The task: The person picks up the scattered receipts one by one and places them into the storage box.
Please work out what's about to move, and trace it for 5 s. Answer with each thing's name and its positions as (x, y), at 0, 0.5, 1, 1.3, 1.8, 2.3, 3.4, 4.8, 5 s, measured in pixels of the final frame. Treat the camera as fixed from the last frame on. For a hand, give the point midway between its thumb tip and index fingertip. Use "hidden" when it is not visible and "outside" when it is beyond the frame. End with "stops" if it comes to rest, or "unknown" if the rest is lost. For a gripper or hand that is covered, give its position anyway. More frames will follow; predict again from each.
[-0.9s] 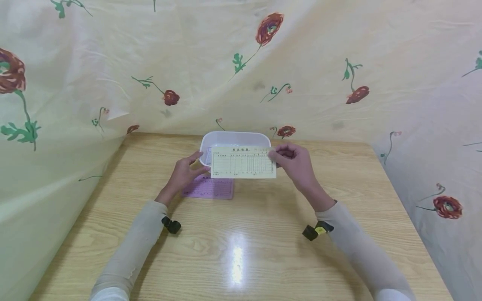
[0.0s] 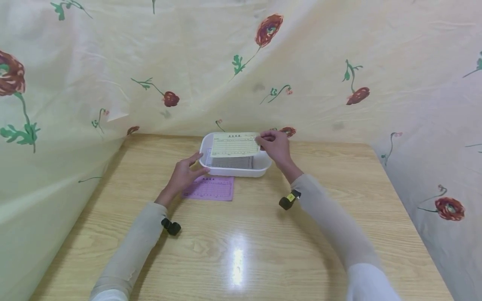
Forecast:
yellow receipt: (235, 145) (231, 152) (228, 156) (228, 158) stops
right hand: (266, 138) (258, 143) (254, 145) (254, 144) (255, 140) (250, 156) (242, 184) (235, 187) (235, 187)

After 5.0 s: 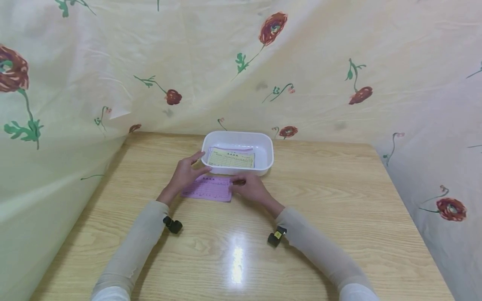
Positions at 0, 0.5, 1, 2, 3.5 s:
purple receipt: (207, 189) (212, 196) (213, 198) (225, 185) hidden
right hand: (237, 185) (240, 187) (241, 187) (256, 173) unknown

